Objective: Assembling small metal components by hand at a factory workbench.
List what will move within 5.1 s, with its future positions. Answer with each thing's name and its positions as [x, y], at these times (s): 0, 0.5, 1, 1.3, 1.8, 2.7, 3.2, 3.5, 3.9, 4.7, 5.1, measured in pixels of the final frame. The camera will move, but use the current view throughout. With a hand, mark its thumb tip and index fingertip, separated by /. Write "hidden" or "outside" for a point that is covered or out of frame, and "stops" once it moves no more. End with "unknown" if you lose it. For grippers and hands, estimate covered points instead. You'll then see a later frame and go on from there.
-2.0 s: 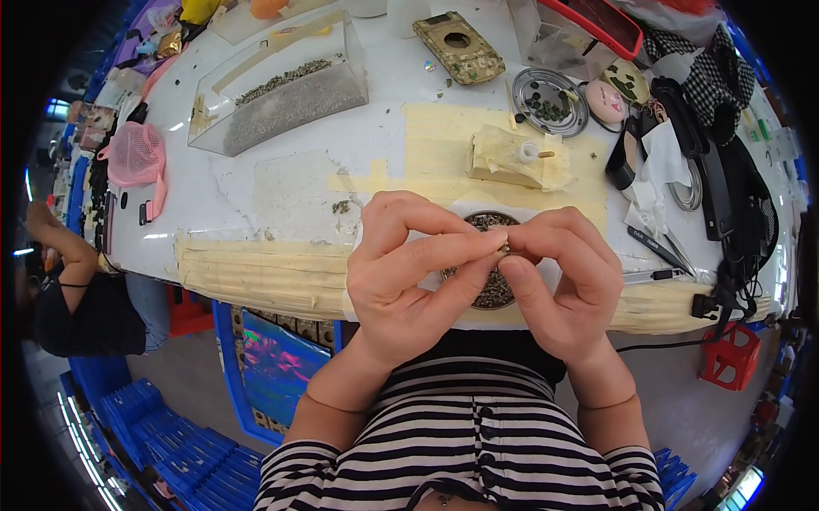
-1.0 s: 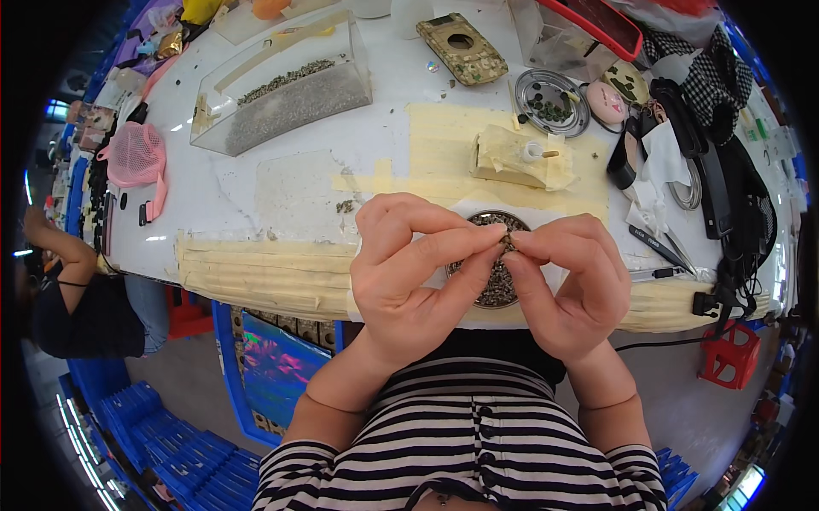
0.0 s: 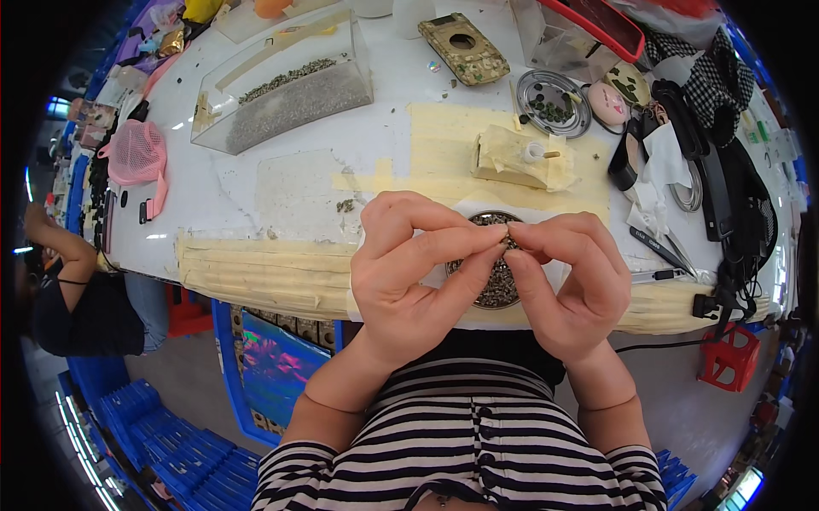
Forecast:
thin glue applicator stick: [550, 155] [550, 155] [550, 155] [550, 155] [550, 155] [572, 157] [565, 219] [563, 217] [599, 190] [553, 151] [553, 151]
right hand: [505, 253]/[515, 227] [508, 256]/[522, 236] [514, 246]/[517, 239] [518, 245]/[516, 248] [520, 242]/[522, 242] [576, 166]/[588, 160] [562, 209]/[574, 206] [558, 208]/[571, 206] [589, 181]/[601, 186] [500, 252]/[501, 228] [505, 254]/[513, 234]

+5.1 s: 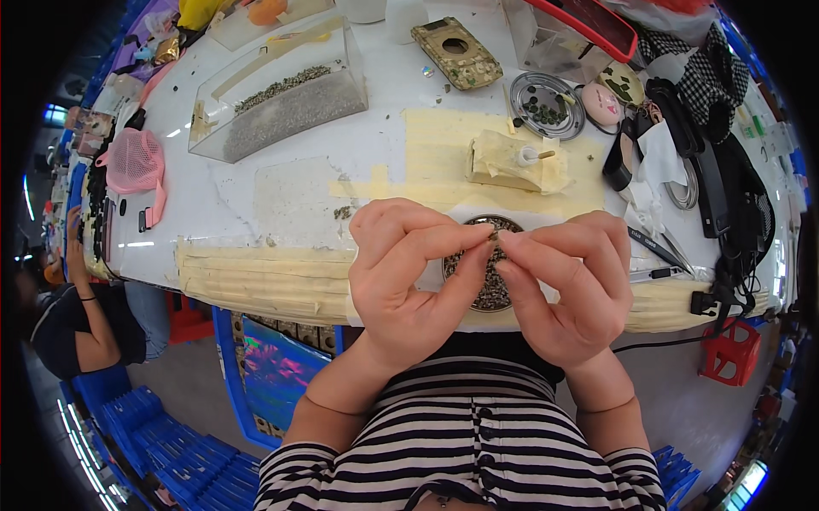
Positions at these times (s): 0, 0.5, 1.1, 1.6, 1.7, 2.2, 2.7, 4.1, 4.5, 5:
small olive metal component: [494, 236] [501, 241] [505, 243] [507, 247] [506, 244] [513, 248] [508, 245] [505, 241] stops

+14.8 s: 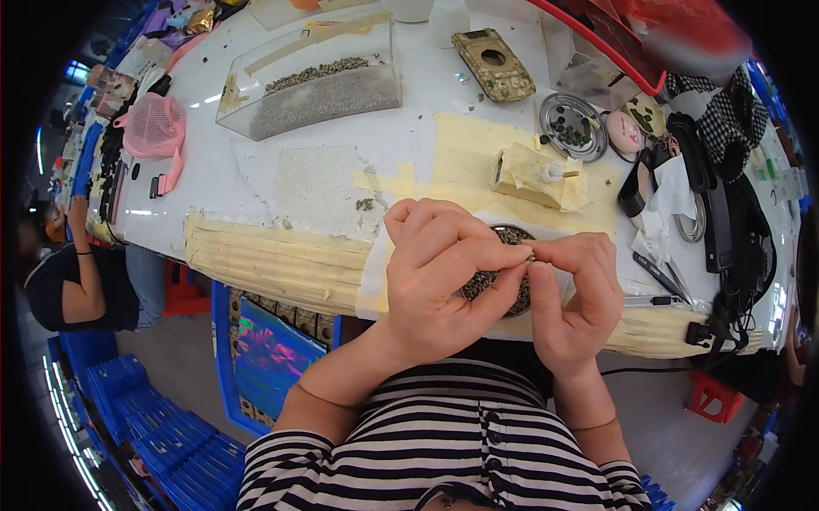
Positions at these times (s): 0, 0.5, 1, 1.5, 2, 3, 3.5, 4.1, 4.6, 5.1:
small olive metal component: [530, 257] [529, 258] [528, 260] [524, 251] [524, 247] [530, 246] [505, 255] hidden hidden hidden
left hand: [502, 266]/[515, 253] [507, 267]/[517, 256] [502, 264]/[514, 250] [495, 257]/[506, 245] [502, 256]/[513, 243] [512, 260]/[520, 241] [469, 268]/[490, 249] [350, 210]/[348, 198] [406, 233]/[400, 218] [416, 225]/[410, 213]
right hand: [522, 264]/[532, 246] [524, 268]/[536, 253] [521, 272]/[535, 255] [514, 267]/[531, 245] [522, 269]/[529, 243] [527, 267]/[526, 245] [549, 261]/[545, 249] [548, 261]/[545, 252] [526, 255]/[530, 246] [499, 248]/[500, 243]

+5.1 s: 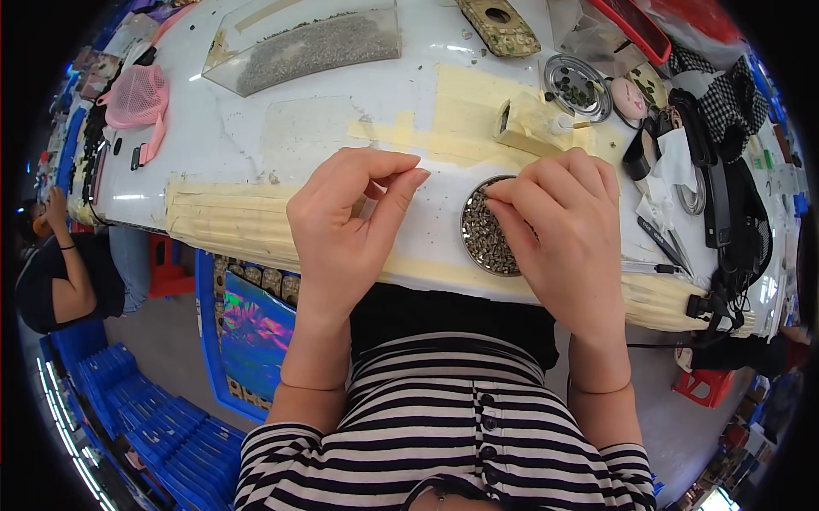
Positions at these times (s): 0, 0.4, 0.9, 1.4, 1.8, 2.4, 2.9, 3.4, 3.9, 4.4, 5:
small olive metal component: hidden [504, 186] [526, 218] [518, 227] [520, 230] [528, 233] [527, 229] [528, 227] [530, 230] [533, 235] [526, 264]
left hand: [415, 177]/[410, 163] [421, 191]/[420, 175] [513, 228]/[521, 225] [505, 240]/[507, 216] [500, 236]/[506, 218] [508, 238]/[524, 213] [511, 233]/[519, 213] [514, 232]/[521, 211] [513, 235]/[525, 214] [513, 240]/[527, 219] [516, 281]/[521, 264]
right hand: [504, 204]/[506, 197] [515, 195]/[521, 190] [527, 218]/[526, 208] [520, 228]/[531, 222] [524, 229]/[536, 222] [531, 227]/[542, 228] [530, 226]/[536, 227] [529, 224]/[534, 225] [531, 225]/[536, 226] [537, 228]/[548, 229] [519, 270]/[535, 258]

